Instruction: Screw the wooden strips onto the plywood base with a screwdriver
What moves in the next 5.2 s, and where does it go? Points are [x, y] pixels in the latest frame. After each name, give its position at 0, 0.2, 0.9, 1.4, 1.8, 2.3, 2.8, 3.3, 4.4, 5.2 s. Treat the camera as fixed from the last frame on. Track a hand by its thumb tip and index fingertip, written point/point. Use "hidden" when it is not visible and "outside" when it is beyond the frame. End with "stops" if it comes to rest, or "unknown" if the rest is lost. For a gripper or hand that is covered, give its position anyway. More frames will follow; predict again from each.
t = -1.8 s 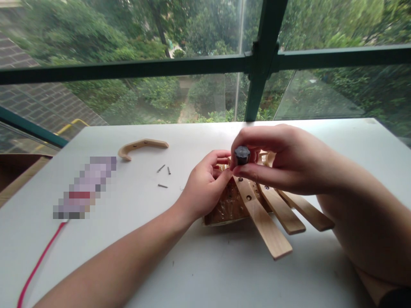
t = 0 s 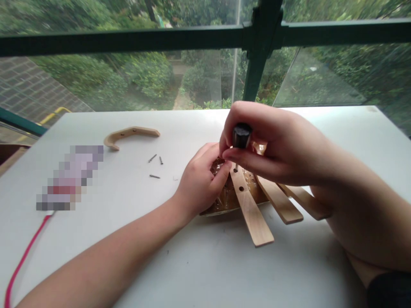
black-handled screwdriver: [241, 139] [244, 136] [252, 139] [246, 142] [243, 144] [251, 142] [237, 151] [243, 146] hidden [242, 145]
left hand: [229, 162]/[233, 149] [230, 162]/[233, 150] [230, 162]/[237, 145] [230, 162]/[235, 154] [230, 162]/[236, 147] [231, 161]/[236, 144] [227, 162]/[232, 151] [226, 163]/[233, 147] [225, 166]/[228, 161] [230, 162]/[233, 148]
right hand: [233, 154]/[230, 145] [240, 151]/[226, 139] [246, 155]/[253, 144] [239, 156]/[227, 147] [253, 154]/[234, 148] [265, 146]/[250, 152] [258, 155]/[240, 160] [255, 151]/[256, 157] [231, 164]/[218, 169] [253, 155]/[238, 149]

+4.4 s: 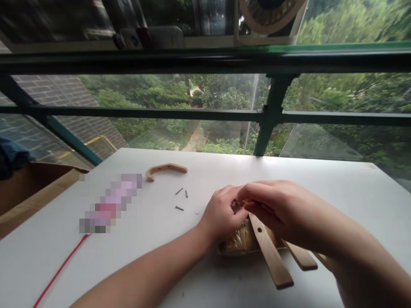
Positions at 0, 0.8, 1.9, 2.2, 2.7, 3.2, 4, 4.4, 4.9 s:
black-handled screwdriver: hidden [264, 193] [265, 198] [266, 196] [268, 192] [265, 198] [273, 191] [269, 195] [271, 190]
left hand: [245, 206]/[248, 201] [250, 203]/[252, 191] [246, 202]/[250, 198] [247, 200]/[252, 194] [247, 200]/[253, 189] [247, 202]/[252, 195] [248, 202]/[254, 187] stops
right hand: [255, 206]/[246, 209] [272, 202]/[261, 195] [267, 205]/[256, 205] unknown

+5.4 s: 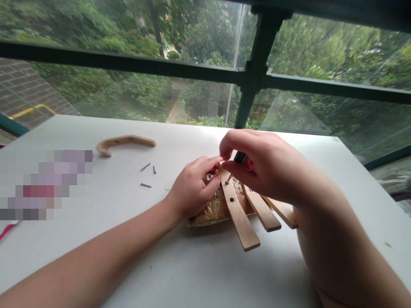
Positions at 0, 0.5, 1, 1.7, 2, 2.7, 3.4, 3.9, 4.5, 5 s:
left hand: [221, 174]/[226, 165] [221, 175]/[227, 162] [221, 173]/[224, 156] [221, 174]/[223, 171] [222, 173]/[227, 162] [218, 170]/[223, 167] [200, 163]/[210, 157] [200, 165]/[212, 164] [194, 167]/[200, 176] [195, 166]/[202, 177]
right hand: [230, 164]/[230, 162] [250, 170]/[233, 170] [244, 171]/[255, 170] [248, 172]/[230, 167] [239, 171]/[244, 167] [244, 176]/[228, 173] [244, 171]/[238, 169] [234, 177]/[241, 173] [239, 176]/[230, 173] [246, 170]/[234, 170]

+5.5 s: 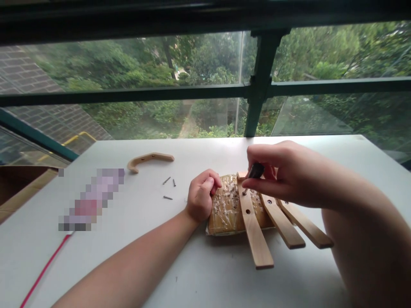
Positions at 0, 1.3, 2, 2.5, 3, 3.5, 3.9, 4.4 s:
left hand: [214, 179]/[220, 188] [232, 189]/[242, 189] [233, 189]/[246, 185] [234, 191]/[246, 188] [235, 191]/[245, 192] [248, 212]/[244, 193] [251, 213]/[244, 194] [248, 207]/[245, 193]
right hand: [247, 186]/[261, 176] [261, 186]/[246, 182] [253, 184]/[262, 177] [246, 183]/[264, 173] [255, 188]/[243, 182] [262, 179]/[249, 181] [265, 178]/[256, 178] [252, 182]/[268, 176]

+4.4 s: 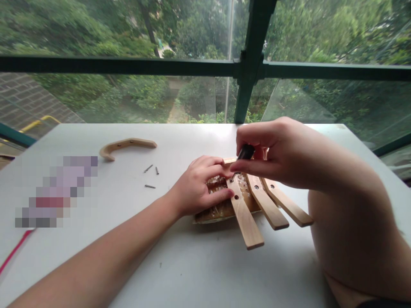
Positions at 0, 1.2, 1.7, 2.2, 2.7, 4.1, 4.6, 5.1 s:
black-handled screwdriver: [245, 154] [244, 155] [241, 162] [241, 162] [243, 157] [240, 159] [243, 158] [244, 158]
left hand: [233, 193]/[231, 180] [233, 193]/[232, 178] [232, 191]/[231, 174] [230, 188]/[233, 176] [229, 188]/[233, 176] [225, 184]/[233, 176] stops
right hand: [236, 167]/[253, 161] [237, 142]/[248, 151] [245, 176]/[229, 172] [248, 167]/[232, 166] [238, 170]/[255, 163] [248, 167]/[233, 165] [244, 168]/[243, 169] [242, 170]/[248, 167]

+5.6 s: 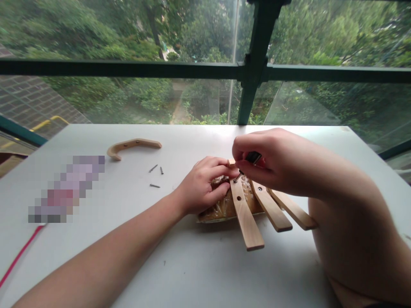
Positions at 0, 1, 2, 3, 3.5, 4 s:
black-handled screwdriver: [252, 158] [247, 159] [257, 159] [244, 170] [242, 165] [243, 162]
right hand: [242, 166]/[249, 166] [256, 165]/[249, 167] [237, 162]/[269, 163] [260, 176]/[237, 176] [257, 172]/[241, 172] [256, 168]/[238, 169]

